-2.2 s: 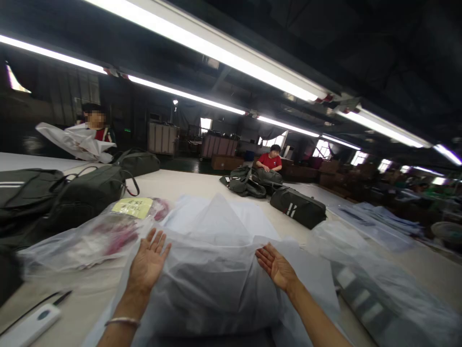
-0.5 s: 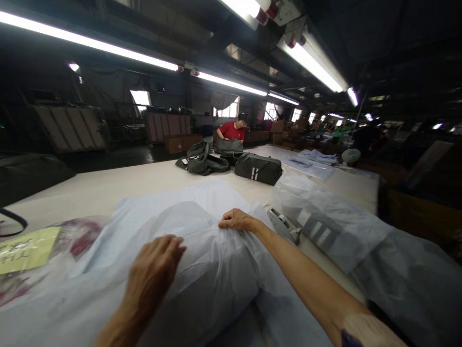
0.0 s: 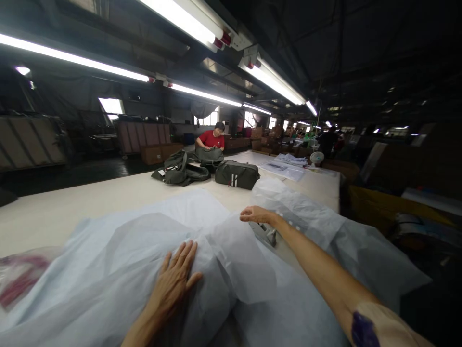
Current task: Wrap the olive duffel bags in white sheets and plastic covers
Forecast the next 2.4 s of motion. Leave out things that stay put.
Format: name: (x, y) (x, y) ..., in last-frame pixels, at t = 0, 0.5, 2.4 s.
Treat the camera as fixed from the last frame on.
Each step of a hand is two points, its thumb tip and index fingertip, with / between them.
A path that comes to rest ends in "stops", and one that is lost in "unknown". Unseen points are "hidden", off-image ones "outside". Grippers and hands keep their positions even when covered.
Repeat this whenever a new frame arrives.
white wrapping sheet: (180, 284) (200, 265) (198, 266)
left hand: (196, 271)/(195, 246) (191, 276)/(191, 248) (187, 240)/(183, 249)
right hand: (239, 222)/(240, 220) (258, 223)/(253, 220) (255, 228)/(252, 223)

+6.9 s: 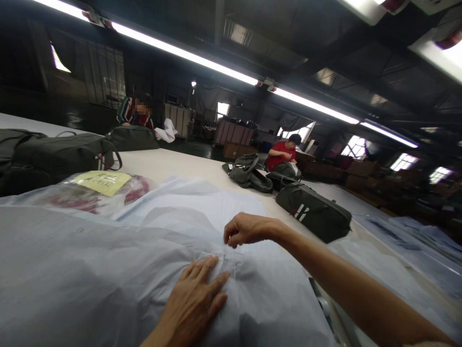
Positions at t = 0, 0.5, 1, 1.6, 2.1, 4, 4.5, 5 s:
white wrapping sheet: (155, 284) (158, 288) (157, 289) (168, 285) (170, 276) (206, 276) (203, 282) (190, 283)
clear tape strip: (224, 253) (227, 262) stops
clear tape strip: hidden hidden hidden hidden hidden hidden outside (309, 320)
left hand: (217, 292)/(228, 274) (217, 292)/(229, 275) (221, 293)/(220, 268) (217, 289)/(229, 273) (220, 293)/(229, 274) (209, 285)/(219, 275) (213, 288)/(220, 271) unknown
right hand: (233, 247)/(227, 247) (235, 266)/(214, 250) (250, 284)/(230, 239) (245, 284)/(232, 246) (239, 271)/(227, 242) (360, 346)/outside (350, 333)/(349, 340) unknown

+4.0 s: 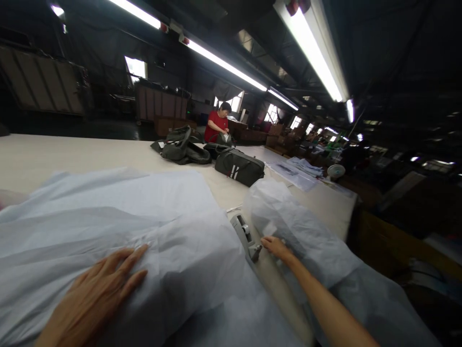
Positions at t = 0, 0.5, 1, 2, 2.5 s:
white wrapping sheet: (123, 270) (118, 277) (97, 289) (37, 323) (48, 315)
clear tape strip: hidden (257, 245) (232, 245) (138, 245) (151, 241)

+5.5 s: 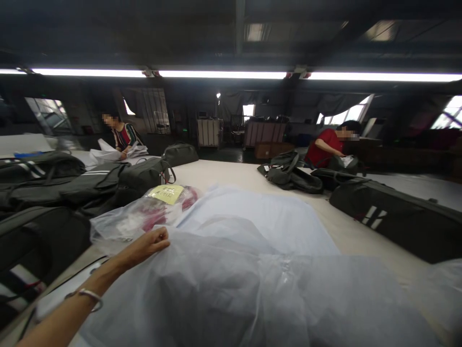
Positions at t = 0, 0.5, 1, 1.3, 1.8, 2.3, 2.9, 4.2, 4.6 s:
white wrapping sheet: (231, 294) (232, 300) (229, 316) (206, 314) (184, 291) (189, 271) (200, 280) (266, 273) (269, 273)
clear tape strip: hidden hidden hidden (226, 270) (191, 253) (194, 246) (202, 245) stops
left hand: (172, 241)/(163, 243) (174, 244)/(168, 250) (173, 245)/(171, 250) (172, 245)/(171, 250) (172, 245)/(172, 251) (179, 266)/(177, 270) (193, 278)/(191, 283) (287, 262)/(278, 261) (289, 262)/(279, 264)

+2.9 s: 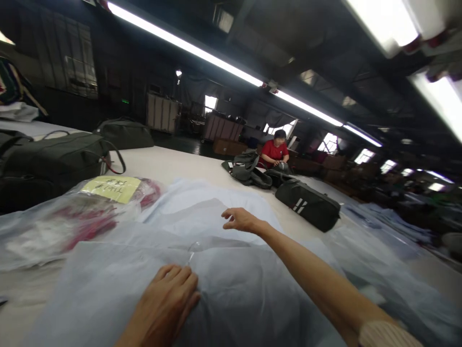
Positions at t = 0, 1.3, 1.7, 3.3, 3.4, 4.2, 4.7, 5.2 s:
white wrapping sheet: (202, 289) (260, 262) (261, 262) (252, 269) (248, 270) (249, 263) (250, 258) (251, 256)
clear tape strip: hidden hidden (349, 306) hidden (379, 313) (280, 249) (277, 251) (274, 259)
left hand: (192, 290)/(193, 296) (274, 249)/(264, 250) (274, 249)/(264, 253) (276, 254)/(273, 255) (275, 254)/(273, 255) (276, 255)/(275, 256) (276, 256)/(273, 255) (273, 259)/(268, 258)
right hand: (225, 230)/(221, 219) (367, 320)/(363, 317) (348, 297)/(344, 295) unknown

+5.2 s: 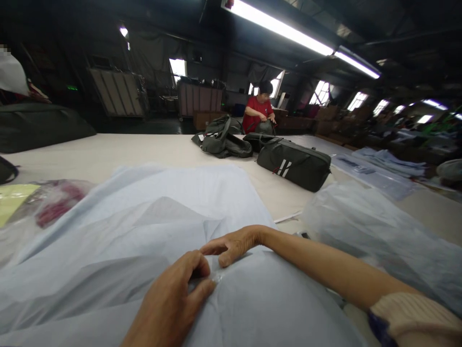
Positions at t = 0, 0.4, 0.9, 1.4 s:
white wrapping sheet: (166, 289) (162, 297) outside outside
left hand: (207, 283)/(203, 280) (209, 280)/(211, 280) (204, 280)/(204, 261) outside/(16, 305)
right hand: (219, 273)/(198, 257) (241, 220)/(235, 211) (250, 277)/(243, 279) (239, 330)/(235, 266)

